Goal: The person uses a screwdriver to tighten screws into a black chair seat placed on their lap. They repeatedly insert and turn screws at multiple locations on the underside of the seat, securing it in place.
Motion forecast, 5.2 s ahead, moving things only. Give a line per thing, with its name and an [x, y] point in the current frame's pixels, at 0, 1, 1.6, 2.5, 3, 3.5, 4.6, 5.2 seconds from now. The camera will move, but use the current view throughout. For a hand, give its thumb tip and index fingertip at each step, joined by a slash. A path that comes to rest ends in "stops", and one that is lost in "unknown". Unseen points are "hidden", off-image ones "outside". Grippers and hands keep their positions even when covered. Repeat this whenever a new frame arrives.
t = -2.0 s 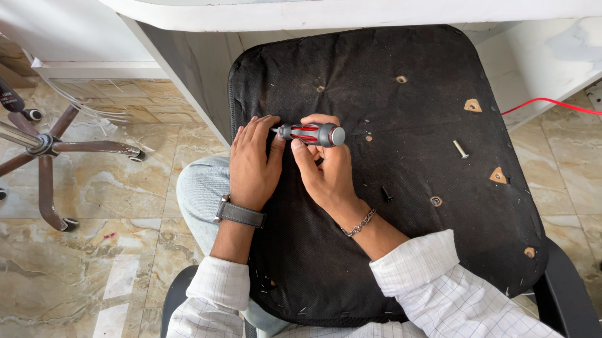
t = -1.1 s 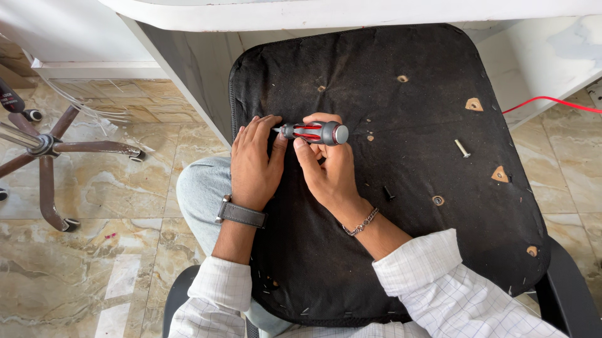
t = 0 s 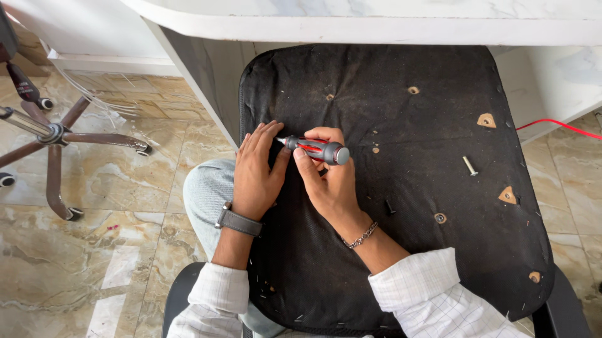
red and grey screwdriver: [317, 149] [322, 154] [321, 153] [331, 163] [331, 142] [294, 104] [299, 110] [304, 119]
left hand: [287, 148]/[280, 124] [285, 150]/[275, 127] [268, 144]/[240, 124] [258, 151]/[239, 138] [280, 151]/[273, 140] [277, 146]/[270, 142] [280, 136]/[276, 139] [293, 142]/[282, 134]
right hand: [298, 151]/[306, 137] [299, 149]/[303, 142] [303, 151]/[307, 142] [315, 160]/[319, 153] [307, 141]/[313, 134] [277, 129]/[283, 105] [290, 138]/[288, 117] [289, 140]/[294, 109]

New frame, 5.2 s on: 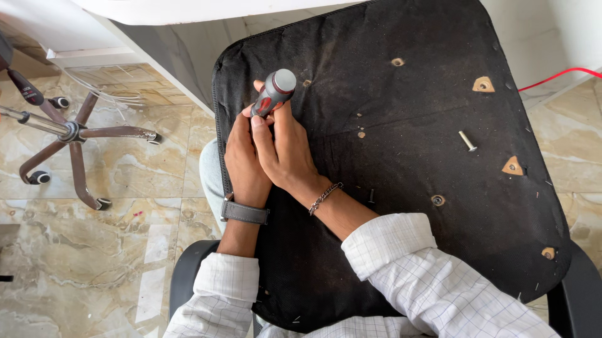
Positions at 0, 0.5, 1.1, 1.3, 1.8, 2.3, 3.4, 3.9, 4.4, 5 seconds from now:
red and grey screwdriver: [272, 95] [282, 96] [287, 95] [287, 94] [287, 96] [285, 95] [276, 101] stops
right hand: [257, 119]/[261, 85] [260, 117]/[265, 94] [264, 117]/[267, 93] [263, 116]/[268, 93] [262, 119]/[266, 95] [262, 117]/[267, 94] [257, 122]/[264, 96] [261, 122]/[270, 99] [257, 123]/[263, 106] [244, 121]/[259, 109]

